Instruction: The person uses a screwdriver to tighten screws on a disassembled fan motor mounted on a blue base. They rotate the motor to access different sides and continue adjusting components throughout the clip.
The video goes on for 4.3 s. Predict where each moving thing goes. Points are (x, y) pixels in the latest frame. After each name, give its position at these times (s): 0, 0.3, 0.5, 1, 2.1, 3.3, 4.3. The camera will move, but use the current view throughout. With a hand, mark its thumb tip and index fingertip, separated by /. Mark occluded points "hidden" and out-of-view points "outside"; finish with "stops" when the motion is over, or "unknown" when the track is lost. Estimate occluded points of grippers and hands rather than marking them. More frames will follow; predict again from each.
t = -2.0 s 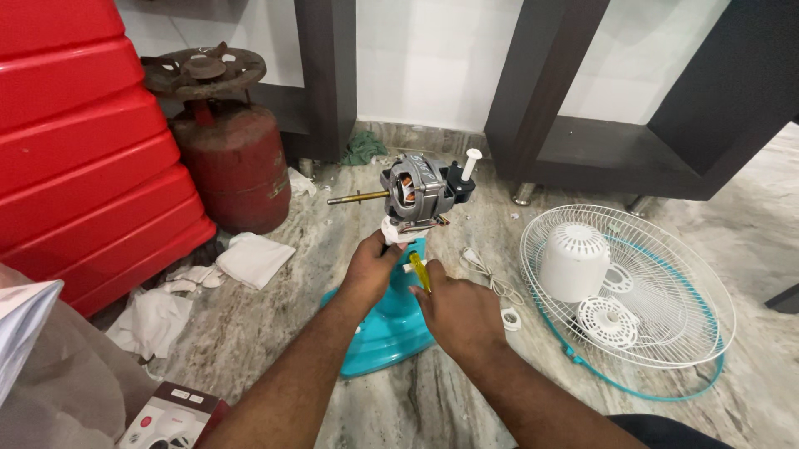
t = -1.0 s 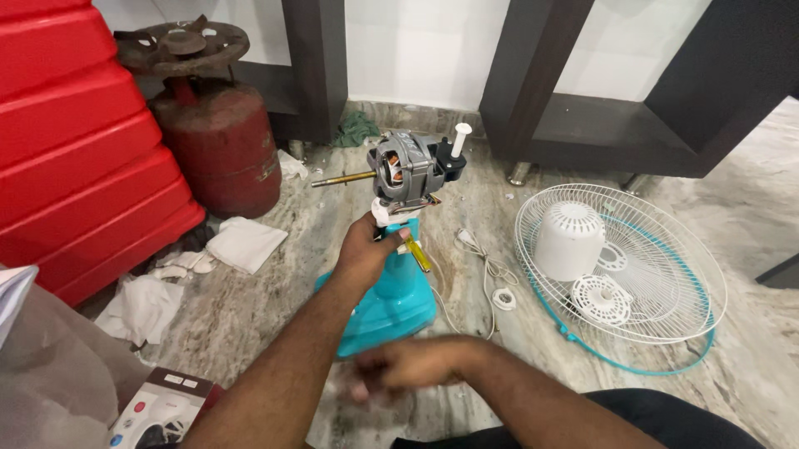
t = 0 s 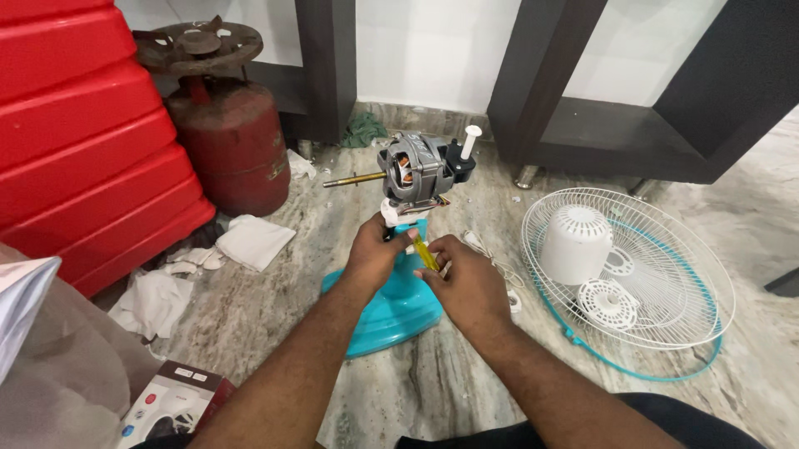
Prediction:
left hand: (416, 232)/(410, 220) (409, 223)/(409, 216) (410, 223)/(410, 218) (410, 224)/(410, 215) (411, 227)/(405, 204) (404, 210)/(398, 197) (398, 206)/(401, 206)
right hand: (422, 278)/(435, 254) (434, 253)/(425, 267) (423, 266)/(437, 256) (419, 268)/(432, 256) (432, 254)/(420, 260) (435, 250)/(426, 268) (426, 258)/(428, 268)

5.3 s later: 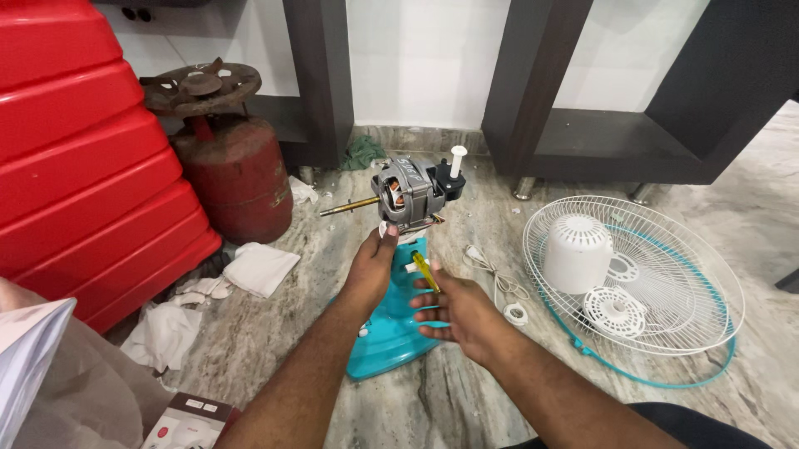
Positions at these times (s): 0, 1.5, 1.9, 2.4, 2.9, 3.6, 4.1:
yellow-handled screwdriver: (424, 271) (428, 276) (426, 278) (425, 283) (419, 290) (423, 304) (434, 293)
left hand: (391, 228)/(395, 226) (391, 229)/(394, 228) (391, 229)/(393, 227) (391, 229)/(397, 228) (393, 229)/(389, 221) (416, 245)/(390, 202) (404, 222)/(364, 177)
right hand: (435, 272)/(420, 290) (434, 273)/(423, 286) (432, 272)/(414, 285) (429, 279)/(416, 284) (419, 307)/(417, 301) (428, 325)/(427, 319) (435, 314)/(435, 304)

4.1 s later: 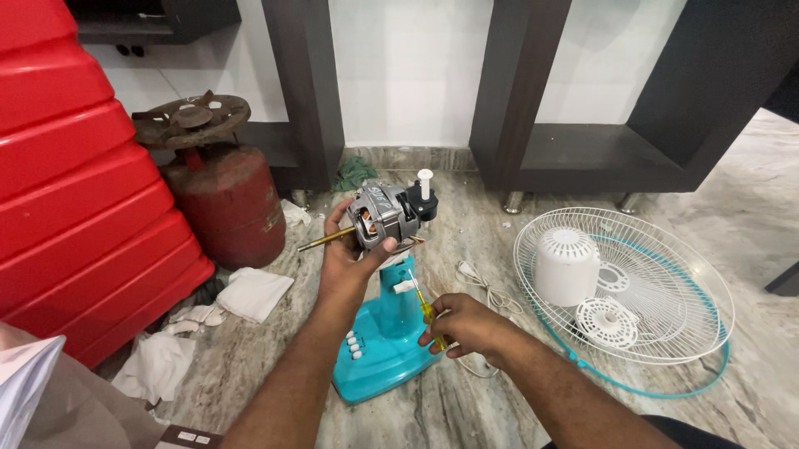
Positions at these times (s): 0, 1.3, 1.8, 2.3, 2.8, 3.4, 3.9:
yellow-handled screwdriver: (427, 311) (425, 281) (411, 300) stops
gray metal fan motor: (386, 217) (373, 220) (381, 219) (373, 222) (365, 225) (371, 223) (373, 220)
left hand: (392, 243)/(353, 200) (375, 248)/(339, 207) (385, 246)/(348, 202) (376, 248)/(339, 208) (365, 257)/(331, 214) (250, 237)/(281, 212) (404, 250)/(353, 179)
right hand: (428, 332)/(428, 322) (435, 301)/(433, 286) (417, 299)/(404, 258) (421, 304)/(403, 261) (422, 305)/(403, 262) (420, 307)/(404, 260) (426, 311)/(402, 261)

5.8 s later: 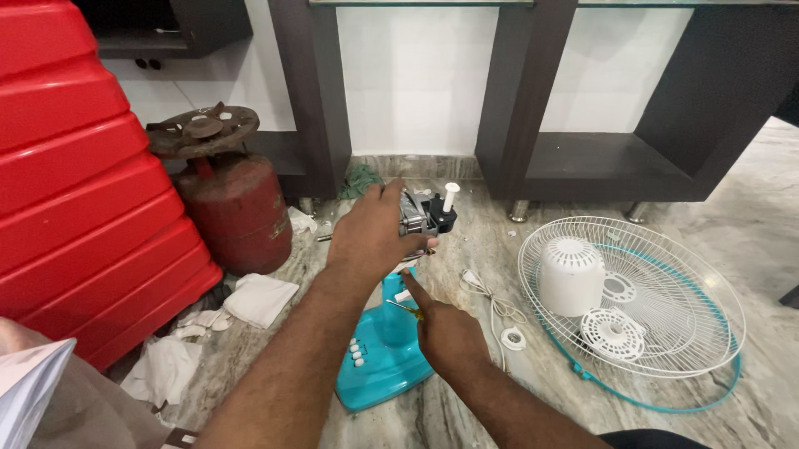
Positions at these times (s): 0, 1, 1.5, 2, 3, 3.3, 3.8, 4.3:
left hand: (432, 246)/(394, 183) (403, 225)/(383, 192) (400, 233)/(384, 191) (394, 228)/(389, 190) (401, 229)/(394, 188) stops
right hand: (424, 323)/(407, 272) (425, 324)/(407, 269) (427, 313)/(408, 264) (427, 313)/(408, 266) (373, 399)/(365, 401) (378, 399)/(368, 405) (381, 396)/(374, 406) (449, 287)/(442, 270)

